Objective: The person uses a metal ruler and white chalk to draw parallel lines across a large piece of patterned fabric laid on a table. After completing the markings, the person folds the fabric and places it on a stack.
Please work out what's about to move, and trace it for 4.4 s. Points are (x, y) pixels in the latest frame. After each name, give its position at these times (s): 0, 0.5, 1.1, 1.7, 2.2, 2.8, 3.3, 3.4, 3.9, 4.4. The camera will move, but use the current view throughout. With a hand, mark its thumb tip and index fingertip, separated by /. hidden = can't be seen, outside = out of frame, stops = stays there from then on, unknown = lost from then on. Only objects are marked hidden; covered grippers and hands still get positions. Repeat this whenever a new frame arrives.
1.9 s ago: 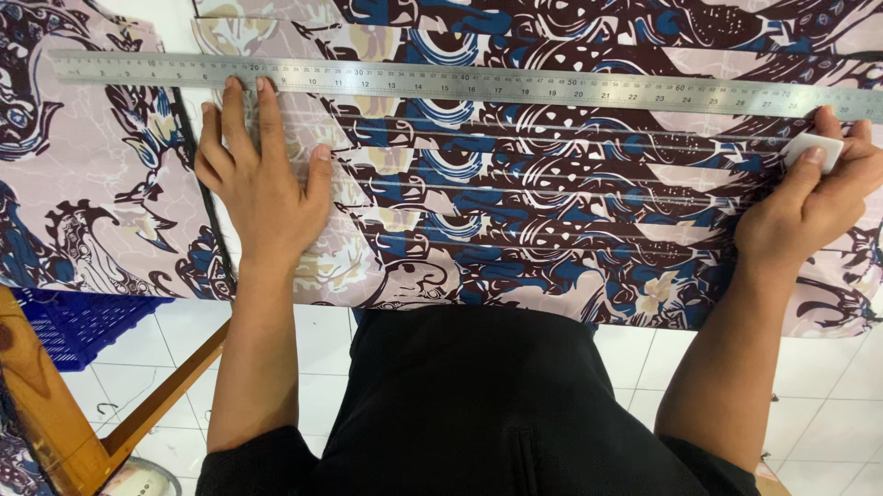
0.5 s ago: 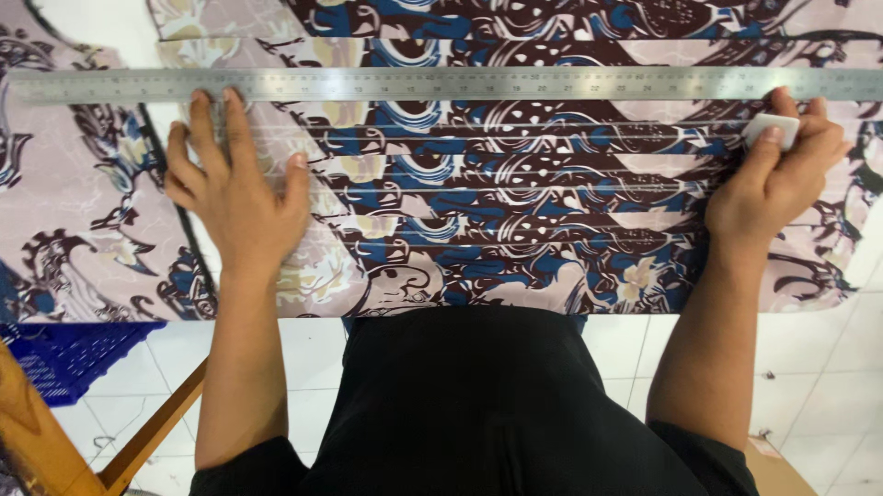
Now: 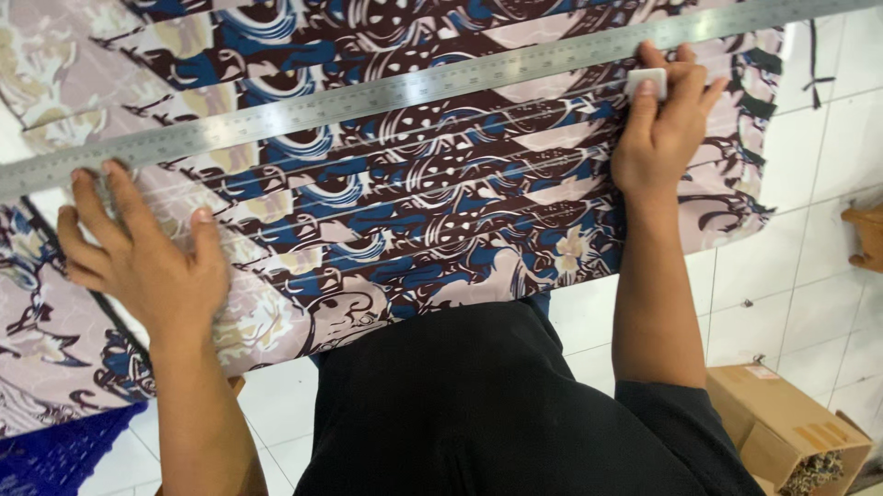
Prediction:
long metal ruler: (411, 88) (412, 80) (411, 74) (398, 76) (403, 78) (404, 78) (401, 81) (401, 82) (398, 75) (364, 83)
white tailor's chalk: (647, 83) (652, 71) (651, 62) (644, 58) (652, 61) (650, 62) (652, 60) (652, 62) (654, 54) (519, 43)
left hand: (204, 217)/(116, 173) (203, 218)/(118, 177) (205, 212)/(117, 167) (202, 209)/(102, 162) (203, 210)/(109, 170) (203, 211)/(109, 170) (394, 161)/(340, 92) (406, 159)/(358, 89) stops
right hand: (648, 83)/(655, 60) (654, 71)/(658, 61) (652, 62)/(661, 51) (649, 60)/(661, 39) (656, 63)/(682, 28) (653, 61)/(667, 42) (655, 58)/(669, 41) (654, 60)/(667, 43) (658, 55)/(668, 27) (515, 50)/(520, 35)

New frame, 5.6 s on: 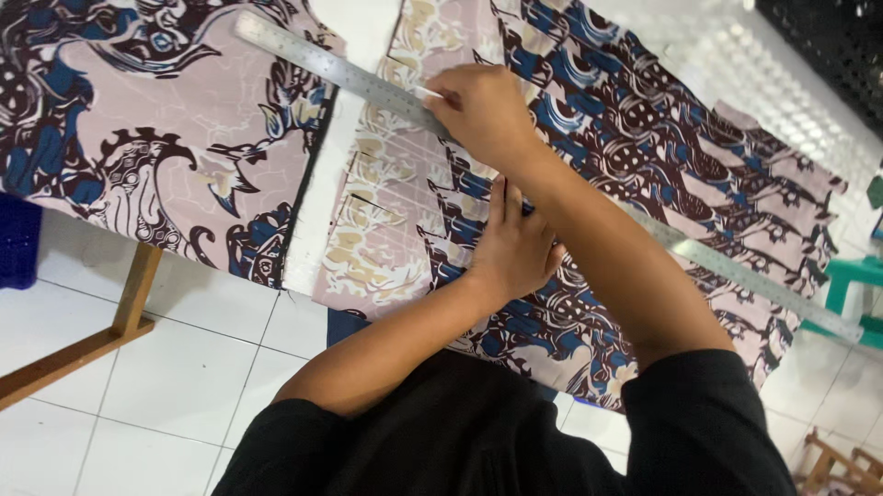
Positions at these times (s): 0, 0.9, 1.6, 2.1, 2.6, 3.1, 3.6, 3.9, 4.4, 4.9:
long metal ruler: (559, 182) (588, 186) (583, 195) (591, 201) (567, 192) (558, 209) (570, 218) (577, 218) (597, 197) (579, 194)
white tailor's chalk: (432, 92) (595, 169) (714, 233) (791, 280) (856, 322) (834, 363) (800, 358) (704, 304) (719, 277) (715, 266)
left hand: (559, 251)/(549, 205) (577, 244)/(586, 191) (569, 247)/(576, 195) (570, 259)/(583, 206) (573, 261)/(584, 208) (562, 266)/(568, 218) (553, 270)/(552, 218) (538, 254)/(540, 208) (546, 237)/(542, 183) (528, 232)/(516, 168)
right hand: (428, 101)/(430, 91) (595, 170)/(600, 160) (712, 236)/(717, 232) (797, 290)/(801, 284) (872, 318)/(861, 311) (847, 369)/(836, 362) (799, 361)/(803, 360) (701, 302)/(708, 300) (719, 277)/(728, 270) (718, 265)/(723, 264)

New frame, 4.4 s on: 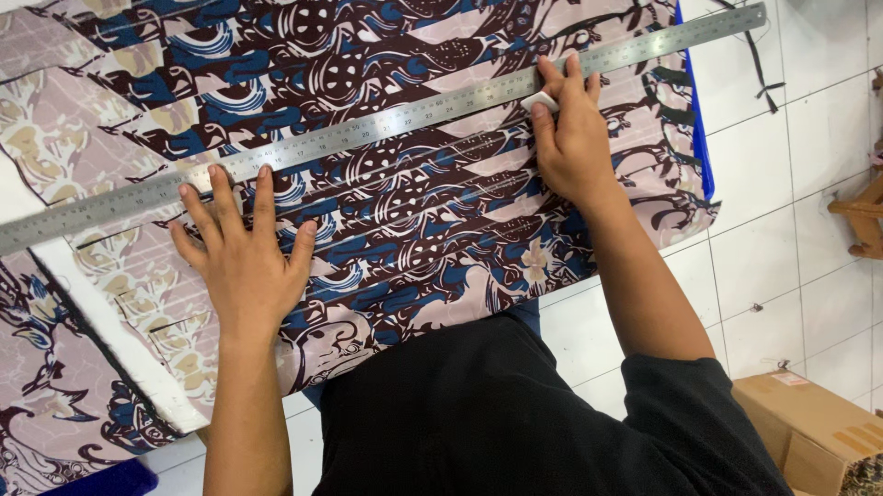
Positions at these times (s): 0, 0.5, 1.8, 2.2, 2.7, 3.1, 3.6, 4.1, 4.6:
long metal ruler: (324, 142) (318, 145) (317, 152) (336, 145) (357, 141) (358, 143) (364, 143) (365, 141) (329, 153)
left hand: (310, 223)/(264, 172) (293, 229)/(225, 181) (294, 228)/(222, 186) (297, 224)/(238, 182) (301, 228)/(242, 185) (302, 232)/(240, 190) (302, 231)/(240, 191) (302, 230)/(240, 190) (298, 229)/(232, 190)

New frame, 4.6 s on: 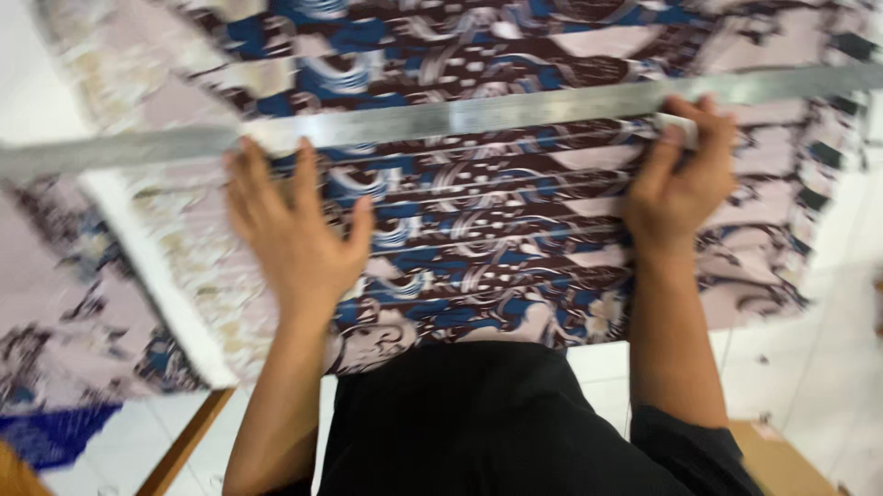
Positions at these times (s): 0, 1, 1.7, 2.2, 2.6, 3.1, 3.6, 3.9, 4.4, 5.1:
long metal ruler: (421, 120) (418, 119) (459, 123) (463, 119) (462, 124) (464, 120) (464, 117) (465, 115) (456, 111) (452, 95)
white tailor's chalk: (676, 128) (678, 136) (681, 138) (682, 134) (681, 137) (683, 135) (685, 129) (690, 127) (696, 119) (692, 105)
left hand: (363, 197)/(302, 139) (366, 199)/(303, 138) (371, 203)/(312, 147) (369, 205)/(309, 149) (369, 210)/(309, 155) (369, 203)/(307, 151) (370, 207)/(308, 148) (369, 206)/(309, 143) (371, 198)/(307, 137) (351, 195)/(277, 128)
right hand: (676, 127)/(677, 106) (682, 134)/(697, 116) (679, 134)/(687, 129) (681, 131)/(695, 113) (681, 135)/(700, 117) (685, 132)/(700, 115) (687, 125)/(696, 116) (692, 123)/(699, 116) (696, 116)/(702, 93) (700, 116)/(697, 109)

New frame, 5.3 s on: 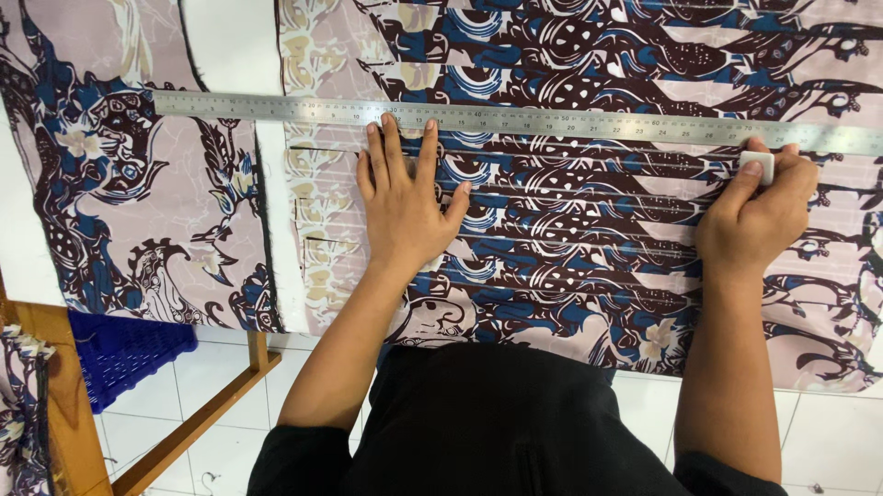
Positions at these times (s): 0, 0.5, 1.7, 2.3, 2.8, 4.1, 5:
long metal ruler: (563, 123) (541, 116) (503, 114) (436, 109) (488, 119) (506, 111) (510, 108)
white tailor's chalk: (756, 167) (753, 159) (502, 96) (270, 77) (433, 32) (720, 110) outside
left hand: (464, 185)/(429, 122) (462, 171)/(441, 109) (461, 171)/(441, 111) (439, 180)/(420, 133) (457, 180)/(431, 111) (463, 178)/(445, 120) (465, 174)/(444, 124)
right hand: (762, 175)/(763, 168) (753, 164)/(765, 157) (500, 103)/(503, 90) (274, 84)/(269, 72) (430, 44)/(438, 25) (730, 115)/(725, 107) outside

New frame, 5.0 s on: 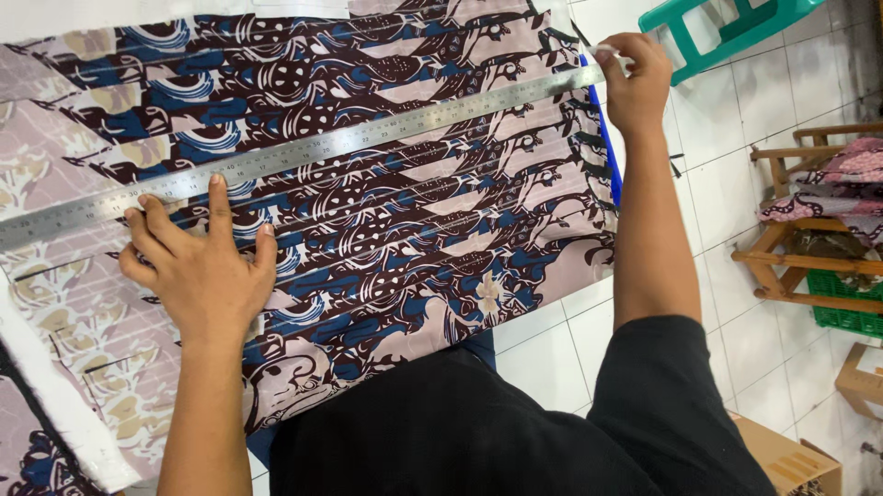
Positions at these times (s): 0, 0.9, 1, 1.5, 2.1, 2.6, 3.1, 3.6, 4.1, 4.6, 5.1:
long metal ruler: (276, 157) (303, 163) (302, 165) (303, 166) (312, 166) (314, 164) (312, 164) (313, 172) (309, 168) (310, 167) (321, 161)
white tailor's chalk: (602, 51) (442, 159) stops
left hand: (264, 228)/(219, 193) (269, 231)/(233, 197) (269, 232)/(232, 197) (264, 235)/(201, 206) (258, 238)/(203, 208) (258, 241)/(203, 207) (257, 238)/(202, 209) (264, 240)/(203, 201) (263, 242)/(200, 205) (262, 244)/(196, 206) (333, 237)/(290, 194)
right hand: (596, 53)/(599, 48) (440, 161)/(443, 145) (440, 160)/(443, 145) (438, 161)/(437, 139) (438, 159)/(439, 141) (439, 157)/(440, 144) (437, 157)/(439, 144) (440, 169)/(441, 146) stops

